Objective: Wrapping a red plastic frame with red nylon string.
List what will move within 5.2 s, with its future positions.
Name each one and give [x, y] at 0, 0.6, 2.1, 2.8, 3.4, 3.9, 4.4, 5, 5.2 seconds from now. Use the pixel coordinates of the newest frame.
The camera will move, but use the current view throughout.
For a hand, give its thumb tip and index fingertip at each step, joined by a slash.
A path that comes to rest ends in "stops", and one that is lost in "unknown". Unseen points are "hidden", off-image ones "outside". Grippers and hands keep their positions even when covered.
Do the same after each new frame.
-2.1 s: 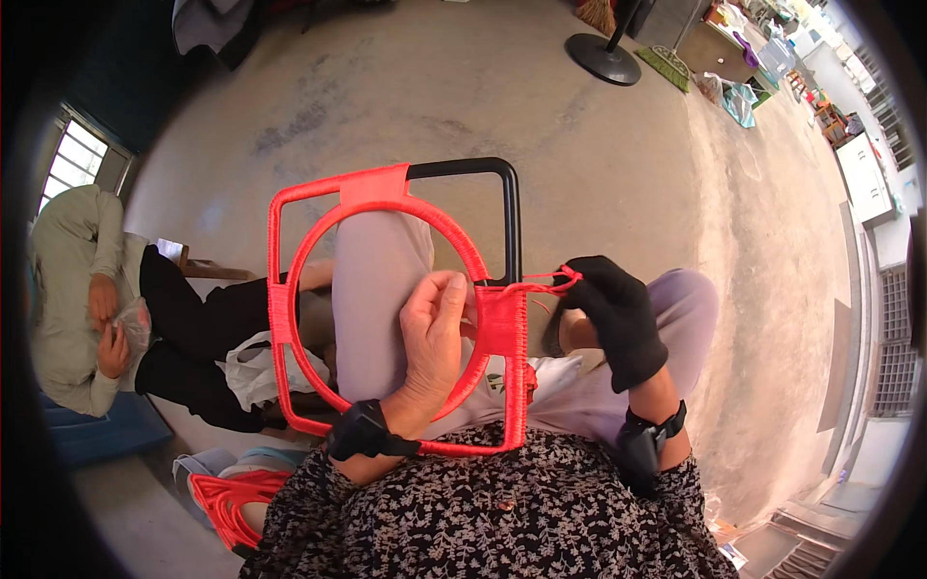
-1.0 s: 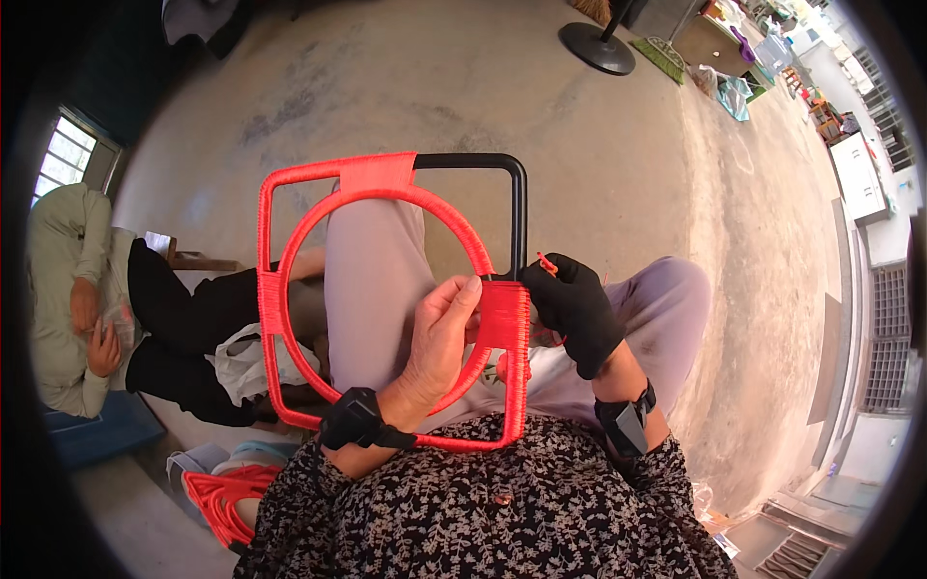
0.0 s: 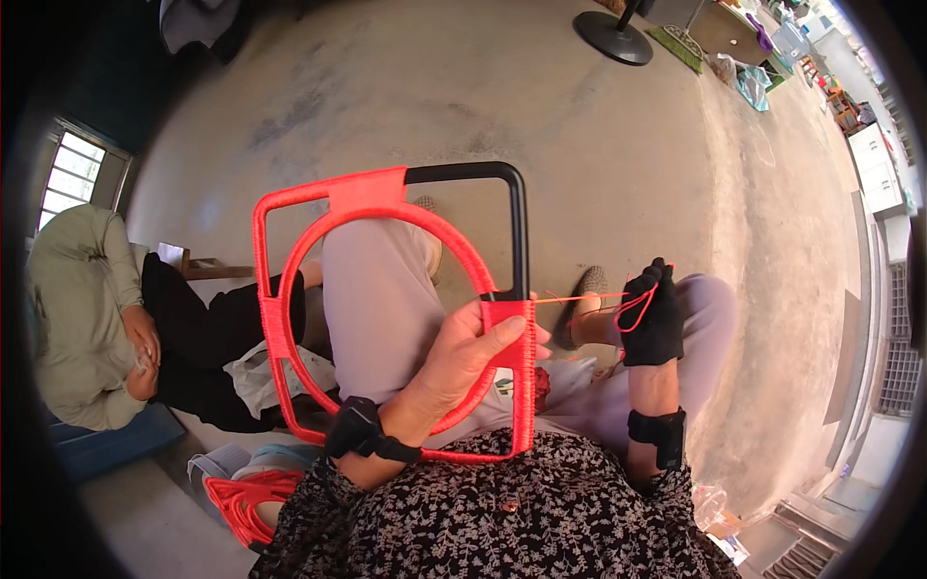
red-wrapped square frame with inner ring: [391, 313] [385, 316] [376, 326] [415, 308] [397, 314] [404, 315] [406, 311] [403, 317] [401, 320]
red nylon string: [616, 298] [609, 310] [606, 276] [668, 263] [659, 268] [483, 306] [529, 293] [534, 290] [541, 291]
left hand: [521, 318]/[533, 304] [525, 315]/[523, 312] [458, 302]/[471, 312] [516, 315]/[529, 326] [493, 304]/[514, 313] [466, 295]/[486, 287] [494, 303]/[506, 302] [495, 308]/[533, 308] [502, 311]/[539, 310]
right hand: [669, 267]/[656, 267] [667, 271]/[648, 266] [644, 242]/[630, 238] [708, 230]/[702, 234] [750, 212]/[734, 201] [474, 326]/[435, 257] [567, 297]/[557, 292] [588, 274]/[578, 275] [573, 291]/[562, 294]

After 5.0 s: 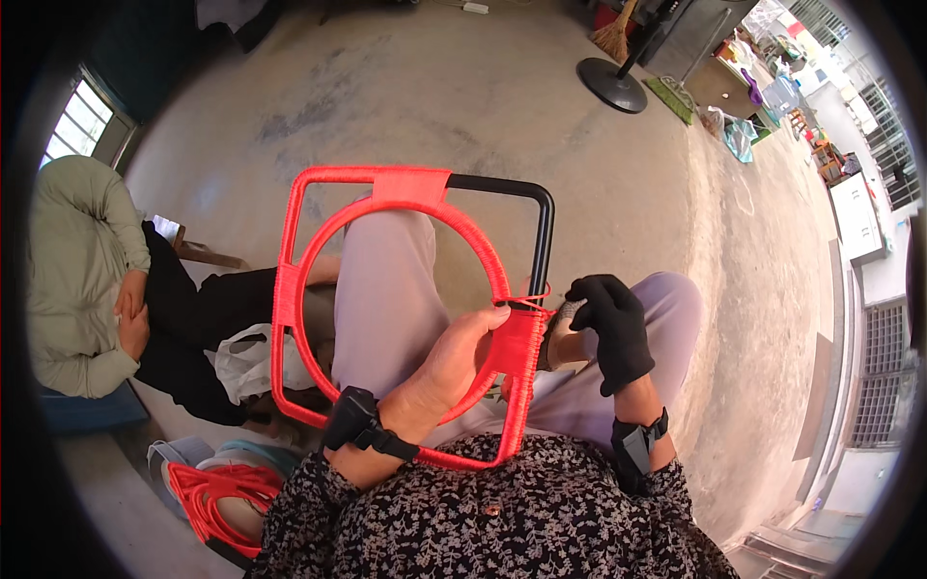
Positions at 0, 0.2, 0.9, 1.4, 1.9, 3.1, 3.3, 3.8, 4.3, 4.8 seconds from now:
red nylon string: [535, 297] [539, 300] [593, 302] [539, 297] [553, 358] [624, 324] [607, 320] [567, 318] [502, 310] [505, 313]
left hand: [498, 310]/[532, 314] [505, 313]/[537, 317] [509, 312]/[524, 303] [502, 309]/[507, 291] [501, 312]/[497, 307] [517, 320]/[530, 323] [498, 314]/[508, 312] [513, 326]/[507, 291] [505, 321]/[507, 318] [507, 322]/[507, 323]
right hand: [583, 288]/[572, 290] [568, 303]/[556, 306] [662, 291]/[646, 279] [541, 325]/[536, 313] [549, 316]/[557, 322] [712, 326]/[708, 308] [684, 321]/[690, 293] [589, 303]/[577, 289] [538, 289]/[537, 271] [521, 323]/[523, 305]

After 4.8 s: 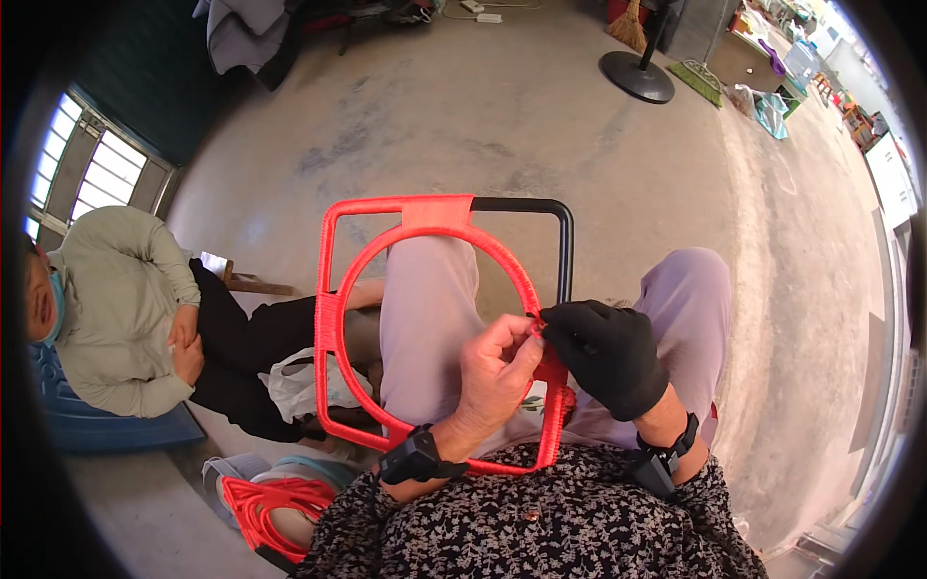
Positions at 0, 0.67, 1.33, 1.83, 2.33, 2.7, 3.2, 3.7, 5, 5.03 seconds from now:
red-wrapped square frame with inner ring: [442, 331] [443, 332] [474, 327] [477, 331] [470, 331] [449, 328] [439, 328] stops
red nylon string: [539, 327] [562, 321] [555, 310] [554, 315] [552, 312] [571, 317] [626, 283] [563, 313] [667, 292] [651, 293]
left hand: [542, 336]/[543, 337] [544, 337]/[542, 342] [513, 317]/[515, 318] [511, 316]/[514, 315] [503, 311]/[508, 311] [524, 325]/[525, 322] [506, 307]/[513, 303] [509, 294]/[545, 302] [520, 306]/[532, 312] [519, 306]/[531, 312]
right hand: [554, 337]/[555, 319] [590, 306]/[597, 300] [749, 398]/[745, 399] [706, 422]/[702, 424] [721, 375]/[716, 374] [617, 382]/[619, 352] [685, 282]/[690, 264] [546, 322]/[538, 316] [759, 277]/[758, 267] [751, 279]/[753, 267]

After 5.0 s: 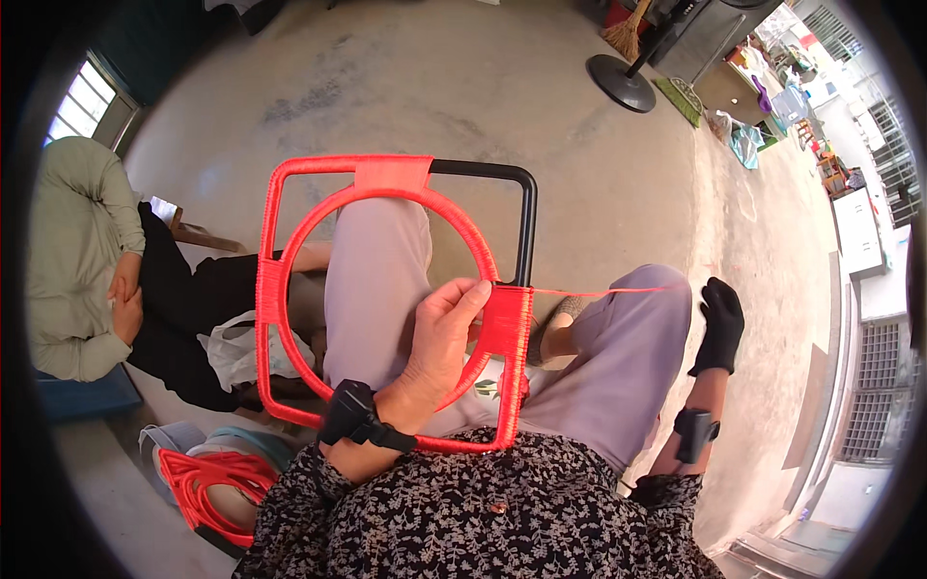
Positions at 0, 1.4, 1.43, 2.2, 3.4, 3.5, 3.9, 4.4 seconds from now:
red nylon string: [608, 291] [544, 290] [543, 291] [558, 297] [582, 288] [600, 292] [529, 287] [531, 298]
left hand: [484, 286]/[494, 294] [488, 294]/[496, 305] [488, 295]/[496, 306] [453, 285]/[475, 293] [484, 288]/[497, 284] [485, 291]/[496, 287] [492, 293]/[500, 290] [508, 297]/[513, 291]
right hand: [711, 291]/[713, 281] [530, 293]/[535, 304] [530, 293]/[535, 304] [572, 291]/[562, 272] [630, 296]/[623, 288] [653, 309]/[654, 293] [539, 302]/[532, 289] [557, 276]/[550, 302]

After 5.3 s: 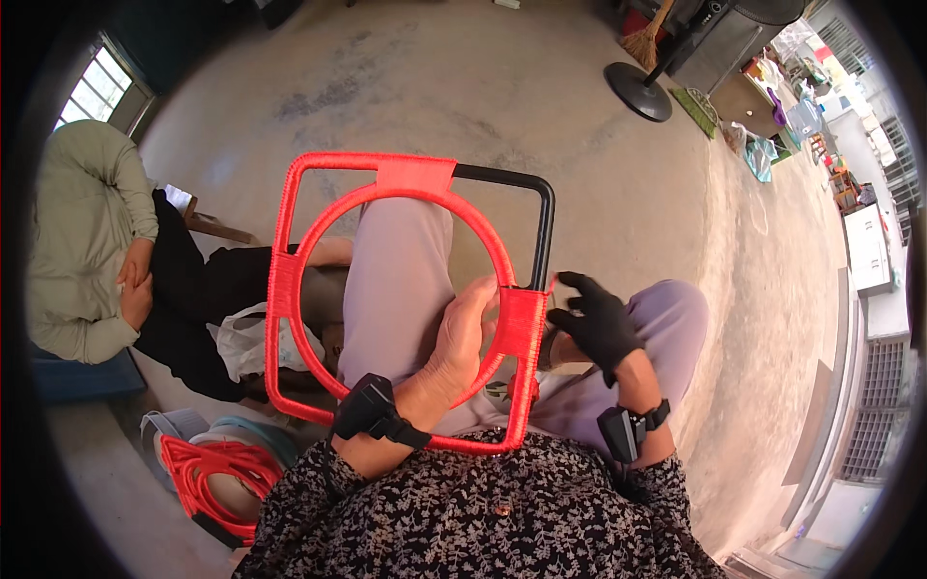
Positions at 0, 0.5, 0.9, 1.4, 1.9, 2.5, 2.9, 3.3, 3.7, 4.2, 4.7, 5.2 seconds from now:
red nylon string: [550, 287] [546, 287] [560, 283] [547, 289] [546, 293] [580, 289] [518, 280] [522, 279] [532, 272] [532, 274] [534, 275] [533, 264]
left hand: [485, 281]/[509, 280] [485, 277]/[514, 282] [480, 282]/[498, 285] [489, 285]/[503, 288] [495, 295]/[521, 303] [489, 289]/[497, 293] [501, 298]/[498, 294] [497, 298]/[497, 292] [500, 300]/[496, 290] [499, 298]/[496, 296] [500, 297]/[494, 300] [506, 295]/[503, 290]
right hand: [552, 309]/[559, 280] [523, 309]/[522, 281] [547, 299]/[554, 293] [555, 293]/[580, 253] [532, 295]/[534, 276] [585, 277]/[568, 283] [524, 298]/[520, 288] [526, 294]/[525, 286] [538, 287]/[542, 274] [539, 282]/[536, 286] [537, 285]/[532, 286] [543, 282]/[535, 265]

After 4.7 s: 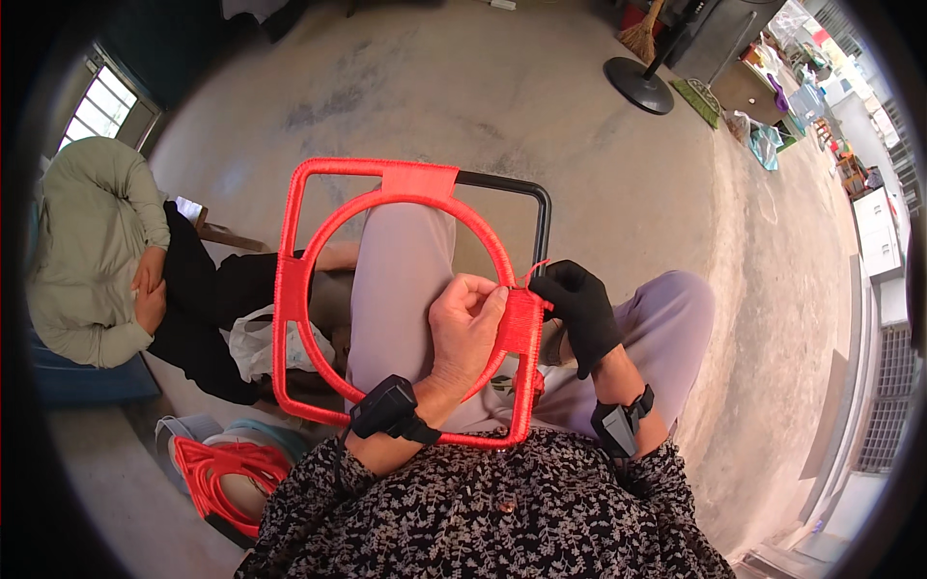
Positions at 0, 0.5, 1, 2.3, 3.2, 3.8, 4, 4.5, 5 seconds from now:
red nylon string: [537, 269] [535, 258] [541, 270] [546, 286] [585, 270] [577, 292] [576, 297] [563, 311] [540, 293]
left hand: [504, 291]/[498, 295] [509, 289]/[507, 285] [516, 284]/[511, 283] [514, 277]/[519, 280] [505, 272]/[516, 284] [521, 288]/[533, 291] [532, 295]/[540, 297] [506, 297]/[499, 288] [506, 297]/[500, 292]
right hand: [540, 279]/[537, 280] [546, 276]/[538, 260] [541, 300]/[536, 285] [547, 297]/[548, 287] [610, 274]/[604, 266] [635, 265]/[631, 273] [628, 270]/[623, 278] [591, 270]/[583, 269] [545, 283]/[542, 294]

